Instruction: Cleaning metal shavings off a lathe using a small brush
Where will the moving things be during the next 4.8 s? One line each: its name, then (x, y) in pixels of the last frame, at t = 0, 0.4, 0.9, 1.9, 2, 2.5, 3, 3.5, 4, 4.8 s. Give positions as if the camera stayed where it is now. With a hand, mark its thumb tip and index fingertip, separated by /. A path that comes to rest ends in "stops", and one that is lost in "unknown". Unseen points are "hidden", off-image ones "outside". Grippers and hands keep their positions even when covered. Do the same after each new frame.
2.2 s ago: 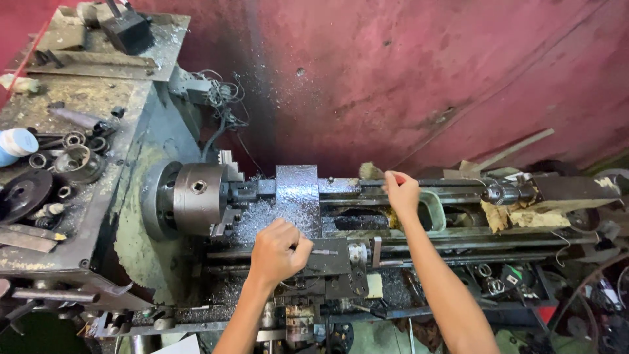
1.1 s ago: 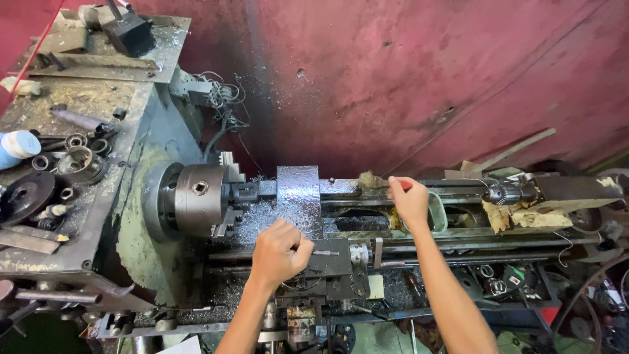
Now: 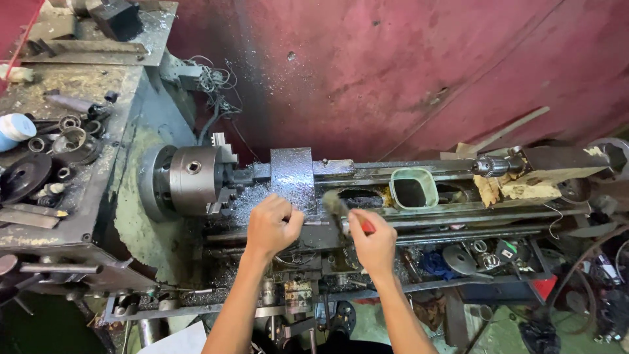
small red-handled brush: (349, 213) (338, 221) (353, 227) (356, 211) (362, 205) (363, 205) (364, 206) (349, 212) (350, 206) (338, 217)
right hand: (350, 218)/(349, 214) (343, 224)/(341, 219) (355, 225)/(353, 225) (365, 210)/(363, 207) (373, 206)/(372, 202) (371, 206)/(369, 203) (375, 208)/(372, 206) (359, 214)/(357, 211) (358, 209)/(355, 207) (347, 213)/(343, 215)

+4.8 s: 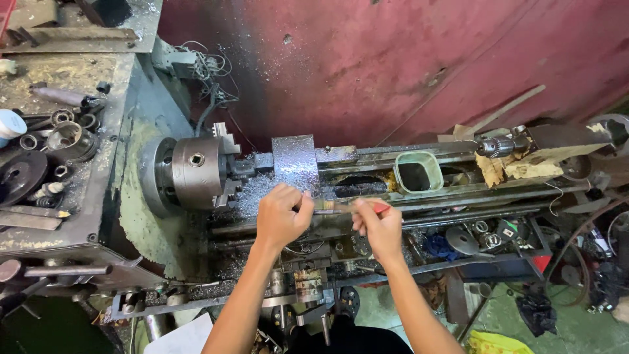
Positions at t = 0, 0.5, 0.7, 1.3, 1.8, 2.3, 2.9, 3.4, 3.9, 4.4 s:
small red-handled brush: (348, 206) (346, 191) (343, 204) (344, 202) (346, 197) (355, 203) (360, 198) (365, 191) (370, 177) (375, 172)
right hand: (357, 202)/(352, 205) (359, 186)/(354, 189) (350, 199)/(347, 203) (351, 196)/(348, 199) (355, 189)/(351, 193) (366, 196)/(361, 200) (369, 194)/(366, 195) (371, 189)/(368, 189) (376, 171)/(373, 175) (381, 171)/(380, 171)

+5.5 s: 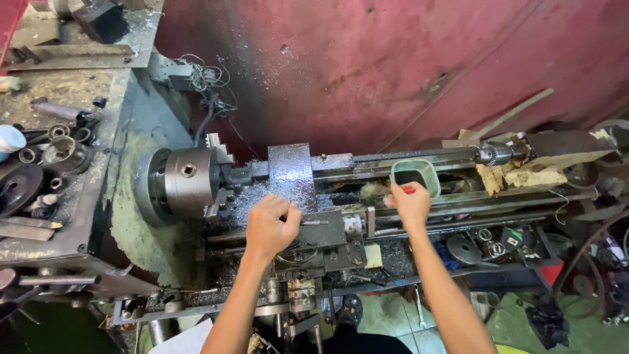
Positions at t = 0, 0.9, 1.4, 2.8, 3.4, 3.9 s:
small red-handled brush: (387, 191) (387, 199) (391, 187) (370, 196) (379, 192) (325, 155)
right hand: (389, 189)/(393, 190) (389, 200)/(389, 199) (395, 184)/(395, 183) (372, 190)/(373, 193) (377, 188)/(380, 194) (332, 147)/(330, 152)

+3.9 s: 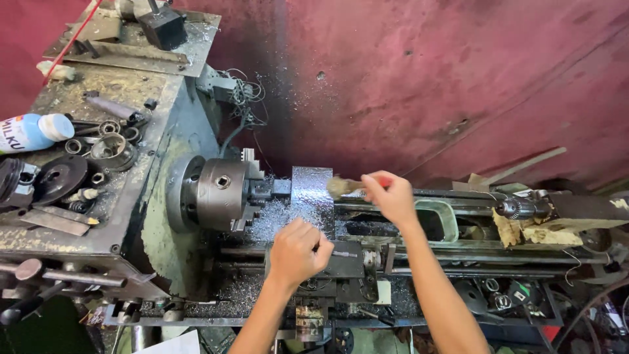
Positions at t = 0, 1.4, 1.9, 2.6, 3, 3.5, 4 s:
small red-handled brush: (357, 185) (325, 145) (339, 155) (332, 174) (317, 179) (310, 176) (329, 175)
right hand: (365, 179)/(362, 183) (329, 135)/(328, 144) (341, 140)/(344, 151) (336, 164)/(336, 176) (319, 171)/(325, 188) (312, 166)/(311, 177) (331, 167)/(340, 179)

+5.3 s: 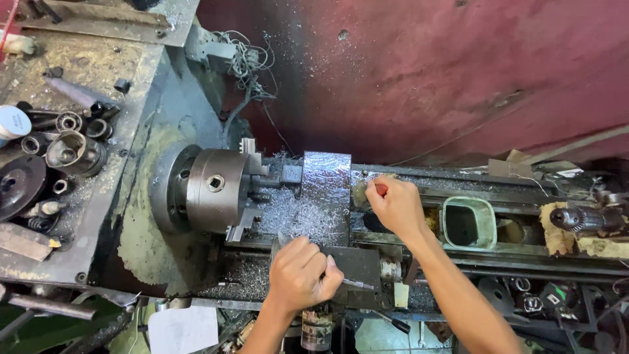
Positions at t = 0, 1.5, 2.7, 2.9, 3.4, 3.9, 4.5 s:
small red-handled brush: (374, 193) (364, 201) (372, 213) (362, 212) (374, 215) (385, 221) (384, 224)
right hand: (371, 183)/(382, 202) (369, 196)/(367, 209) (376, 213)/(372, 213) (366, 212)/(362, 218) (378, 214)/(375, 214) (389, 219)/(387, 220) (387, 216)/(384, 229)

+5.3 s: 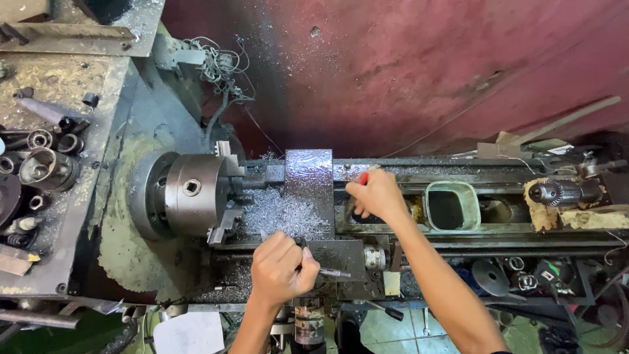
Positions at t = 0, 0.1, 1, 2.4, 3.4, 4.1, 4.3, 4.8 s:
small red-handled brush: (355, 195) (353, 192) (356, 189) (357, 214) (351, 212) (348, 201) (363, 202) (352, 207)
right hand: (352, 189)/(357, 206) (348, 184)/(353, 201) (360, 181)/(354, 187) (361, 206)/(361, 216) (354, 206)/(355, 216) (353, 197)/(350, 201) (370, 199)/(366, 206) (356, 203)/(355, 211)

